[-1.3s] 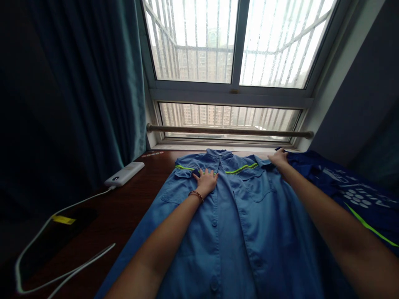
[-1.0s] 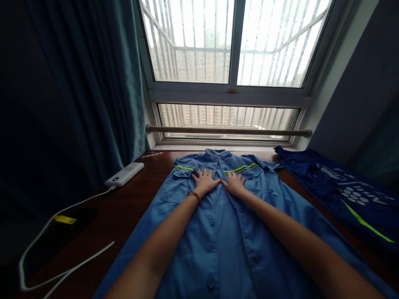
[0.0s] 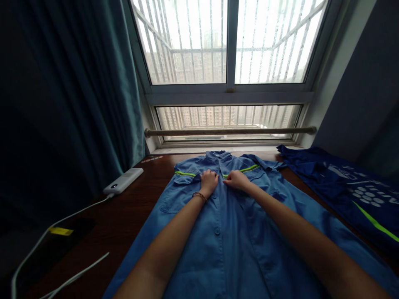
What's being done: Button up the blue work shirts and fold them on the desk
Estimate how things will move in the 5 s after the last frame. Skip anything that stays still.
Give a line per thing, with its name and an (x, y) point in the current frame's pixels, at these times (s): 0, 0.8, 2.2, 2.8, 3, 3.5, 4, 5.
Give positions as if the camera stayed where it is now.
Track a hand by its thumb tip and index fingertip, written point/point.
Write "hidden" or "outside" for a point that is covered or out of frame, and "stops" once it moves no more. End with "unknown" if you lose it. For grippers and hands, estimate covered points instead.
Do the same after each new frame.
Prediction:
right hand: (224, 180)/(228, 182) (226, 176)/(224, 174) (223, 173)/(219, 171) (223, 173)/(218, 172) (222, 173)/(219, 171) (224, 173)/(221, 171) stops

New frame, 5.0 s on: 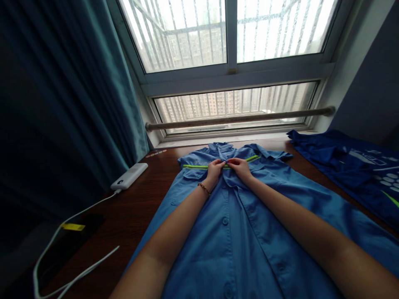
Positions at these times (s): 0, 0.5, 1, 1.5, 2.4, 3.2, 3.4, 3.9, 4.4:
right hand: (228, 164)/(227, 162) (227, 163)/(227, 162) (228, 163)/(229, 164) (229, 163)/(233, 161) (228, 163)/(226, 162) (229, 167)/(226, 163) (229, 167)/(226, 163) (223, 172)/(226, 172) (234, 180)/(233, 179)

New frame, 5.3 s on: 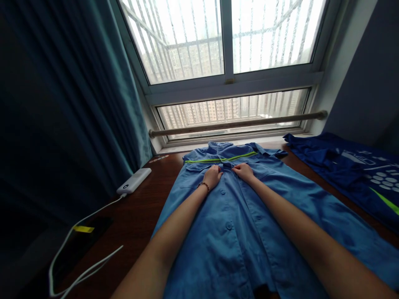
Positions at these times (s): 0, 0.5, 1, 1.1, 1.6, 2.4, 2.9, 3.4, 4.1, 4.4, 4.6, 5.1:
left hand: (223, 173)/(222, 172) (224, 168)/(221, 168) (227, 173)/(223, 173) (227, 172)/(223, 173) (225, 170)/(222, 170) (223, 169)/(220, 171) (223, 172)/(217, 168) (225, 173)/(220, 169) (223, 167)/(220, 164) (228, 180)/(225, 180) (228, 185)/(226, 184) (228, 179)/(224, 177)
right hand: (233, 169)/(232, 170) (227, 166)/(223, 167) (225, 169)/(223, 175) (225, 167)/(225, 175) (228, 165)/(228, 173) (223, 173)/(225, 170) (223, 171)/(225, 170) (226, 167)/(227, 173) (236, 184)/(234, 183) (235, 183)/(234, 183) (233, 180)/(233, 185) (226, 177)/(222, 178)

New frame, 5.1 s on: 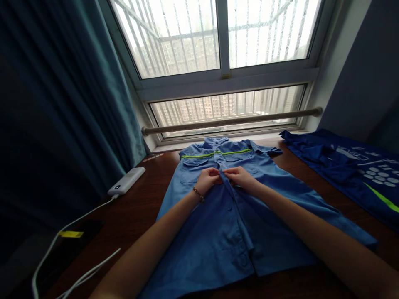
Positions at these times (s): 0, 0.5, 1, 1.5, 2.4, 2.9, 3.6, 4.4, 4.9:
light blue work shirt with neon stripe: (239, 199) (239, 205) (238, 205) (239, 206) (239, 204) (239, 204) (238, 190) (240, 195) (239, 193)
left hand: (225, 177)/(221, 175) (225, 183)/(221, 180) (225, 178)/(219, 181) (223, 178)/(217, 177) (225, 181)/(218, 176) (226, 181)/(219, 177) (220, 178)/(220, 173) (230, 204)/(227, 206) (230, 198)/(226, 197)
right hand: (223, 175)/(219, 176) (224, 181)/(222, 180) (224, 184)/(224, 180) (223, 184)/(225, 182) (224, 176)/(228, 183) (225, 177)/(229, 184) (233, 196)/(238, 200) (232, 201)/(239, 208) (232, 198)/(226, 199)

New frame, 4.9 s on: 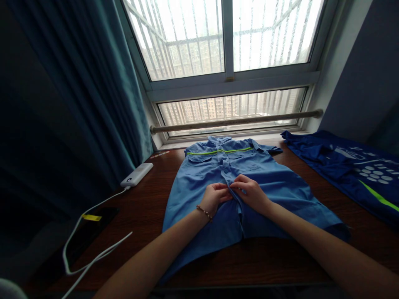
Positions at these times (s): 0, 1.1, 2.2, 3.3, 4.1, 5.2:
left hand: (233, 189)/(228, 188) (231, 183)/(228, 184) (231, 186)/(224, 182) (235, 191)/(230, 184) (230, 184)/(222, 179) (244, 209)/(240, 204)
right hand: (234, 188)/(229, 189) (235, 185)/(234, 186) (233, 184)/(235, 186) (236, 186)/(235, 190) (232, 188)/(236, 189) (238, 180)/(237, 186)

